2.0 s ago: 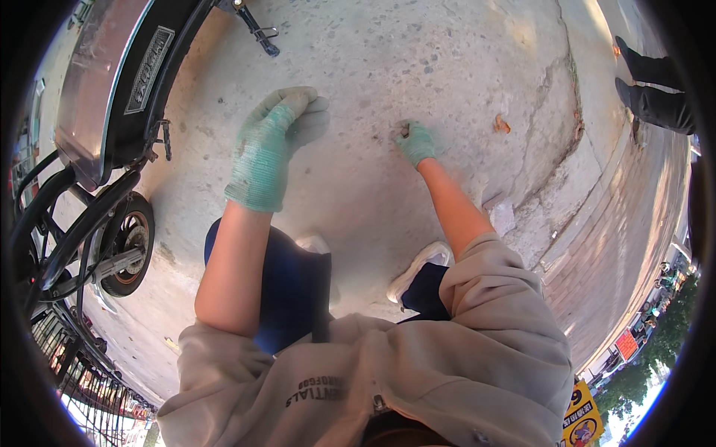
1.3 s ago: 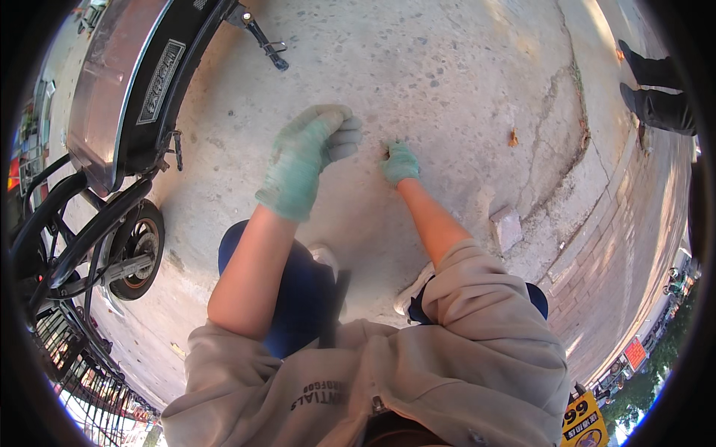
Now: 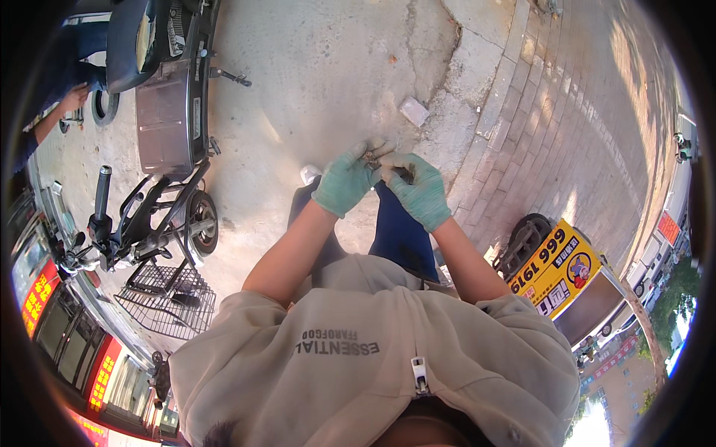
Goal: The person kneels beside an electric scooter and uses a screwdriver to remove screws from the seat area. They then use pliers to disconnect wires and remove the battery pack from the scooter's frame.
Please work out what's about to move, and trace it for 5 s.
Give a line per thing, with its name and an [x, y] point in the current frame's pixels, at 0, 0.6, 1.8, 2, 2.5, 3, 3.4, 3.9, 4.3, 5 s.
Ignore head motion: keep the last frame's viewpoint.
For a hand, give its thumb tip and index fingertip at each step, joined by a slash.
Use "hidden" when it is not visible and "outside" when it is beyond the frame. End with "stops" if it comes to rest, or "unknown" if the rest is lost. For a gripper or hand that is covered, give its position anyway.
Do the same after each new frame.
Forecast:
left hand: [359, 144]/[379, 141] [495, 165]/[505, 147] [648, 176]/[646, 175] [657, 192]/[654, 197] [651, 242]/[647, 244] [641, 266]/[636, 269] [623, 292]/[619, 294] [594, 323]/[591, 323] [564, 355]/[561, 353] [532, 368]/[531, 366]
right hand: [385, 175]/[384, 161] [484, 173]/[482, 157] [655, 199]/[653, 199] [654, 222]/[651, 221] [643, 264]/[639, 264] [622, 283]/[620, 283] [608, 298]/[607, 297] [585, 331]/[582, 331] [570, 342]/[570, 340] [543, 354]/[541, 352]

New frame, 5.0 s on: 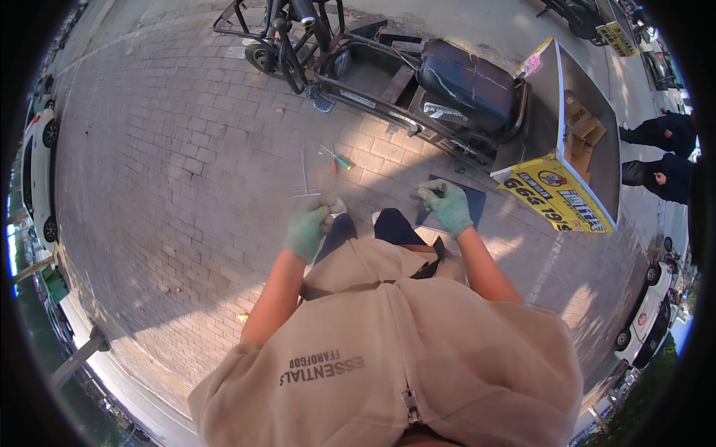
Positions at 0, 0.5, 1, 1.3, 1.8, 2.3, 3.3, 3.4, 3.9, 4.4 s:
left hand: [327, 206]/[333, 200] [362, 141]/[364, 146] [389, 105]/[386, 103] [397, 106]/[397, 103] [402, 111]/[406, 110] [403, 103]/[407, 102] stops
right hand: [421, 192]/[421, 188] [420, 148]/[420, 147] [413, 117]/[412, 114] [403, 101]/[401, 99] [413, 98]/[412, 94] [412, 102]/[413, 101] stops

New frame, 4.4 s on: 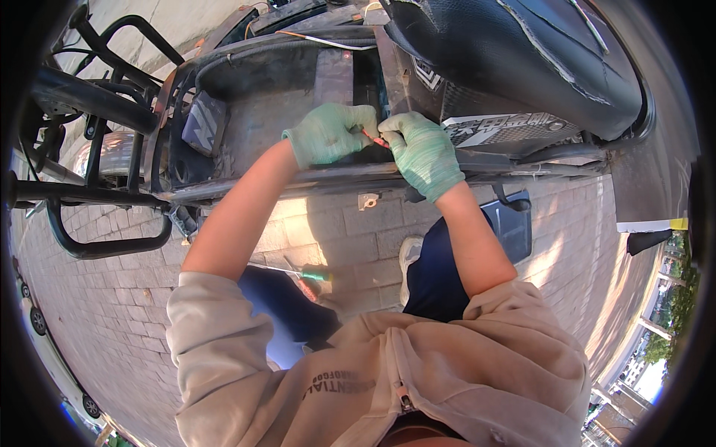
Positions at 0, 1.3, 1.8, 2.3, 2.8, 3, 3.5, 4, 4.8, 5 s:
dark rectangular battery: [333, 82] [333, 82] [333, 82] [333, 82] [327, 111] [331, 110] [338, 103] [345, 98] [330, 111] [329, 109]
red wire with terminal: [378, 141] [375, 135] [376, 134] [376, 131] [372, 131] [371, 134] [366, 137] stops
left hand: [369, 143]/[370, 137] [381, 150]/[384, 144] [383, 148]/[385, 141] [384, 143]/[384, 140] [332, 75]/[332, 93] [346, 105]/[310, 124] [358, 129]/[310, 135] [357, 145]/[319, 153] [344, 93]/[342, 139] [349, 106]/[339, 150]
right hand: [389, 133]/[387, 127] [390, 139]/[389, 133] [394, 137]/[390, 132] [388, 147]/[391, 136] [386, 143]/[392, 136] [384, 143]/[390, 137] [375, 145]/[383, 140] [370, 143]/[379, 137] [376, 142]/[383, 135] [375, 145]/[378, 138]

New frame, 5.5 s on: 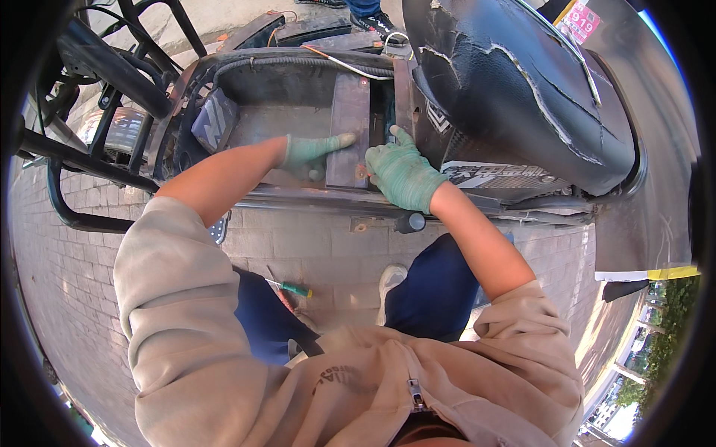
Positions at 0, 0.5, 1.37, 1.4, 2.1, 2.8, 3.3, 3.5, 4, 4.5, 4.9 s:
dark rectangular battery: [348, 130] [347, 132] [344, 133] [342, 134] [354, 137] [353, 135] [332, 144] [331, 142] [324, 145] stops
left hand: [358, 130]/[330, 168] [369, 141]/[344, 170] [364, 121]/[339, 157] [365, 120]/[340, 156] [372, 90]/[349, 81] [378, 116]/[342, 142] [374, 150]/[337, 183] [375, 153]/[342, 178] [376, 153]/[345, 177] [372, 148]/[354, 173] [374, 151]/[342, 182]

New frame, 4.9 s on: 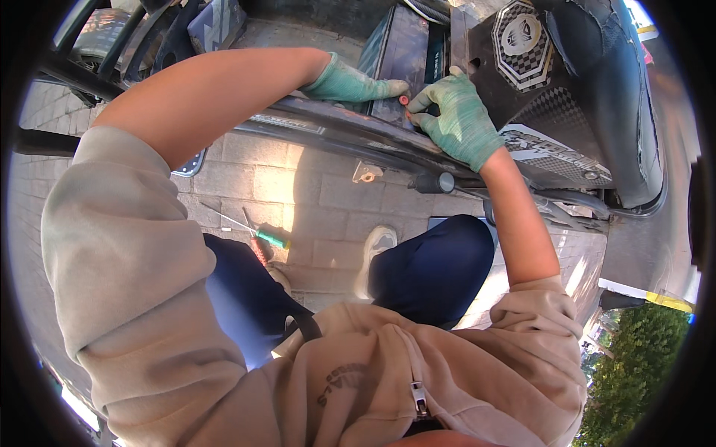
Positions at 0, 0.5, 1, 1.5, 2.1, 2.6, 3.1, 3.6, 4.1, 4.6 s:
dark rectangular battery: [398, 58] [400, 91] [417, 74] [406, 70] [401, 63] stops
red wire with terminal: [405, 103] [405, 102] [405, 113] [408, 112] [405, 101] [413, 108] stops
left hand: [420, 90]/[365, 118] [401, 96]/[374, 77] [408, 108]/[369, 108] [409, 110]/[369, 102] [391, 96]/[379, 74] [405, 98]/[405, 92] [403, 99]/[401, 95] [407, 109]/[400, 97] [398, 108]/[401, 100] [397, 107]/[398, 99]
right hand: [414, 117]/[416, 112] [420, 111]/[418, 110] [417, 114]/[418, 112] [418, 109]/[421, 108] [421, 107]/[423, 104] [424, 109]/[423, 105] [421, 106]/[422, 101] stops

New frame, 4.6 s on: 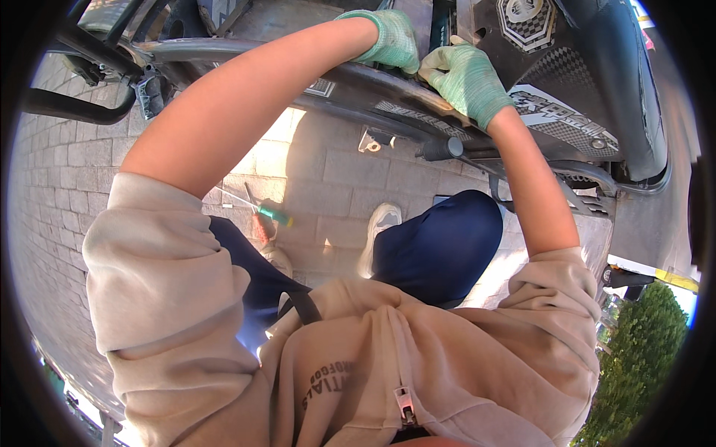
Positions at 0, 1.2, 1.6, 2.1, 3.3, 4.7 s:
red-handled screwdriver: [260, 227] [260, 227] [260, 227] [260, 227] [260, 227] [240, 230]
left hand: [405, 73]/[405, 66] [407, 66]/[397, 59] [410, 70]/[401, 62] [406, 68]/[396, 61] [417, 82]/[408, 67] [419, 82]/[414, 75]
right hand: [426, 69]/[425, 72] [428, 72]/[429, 68] [429, 71]/[428, 67] [427, 72]/[427, 69] [433, 82]/[430, 73] [246, 231]/[242, 225]

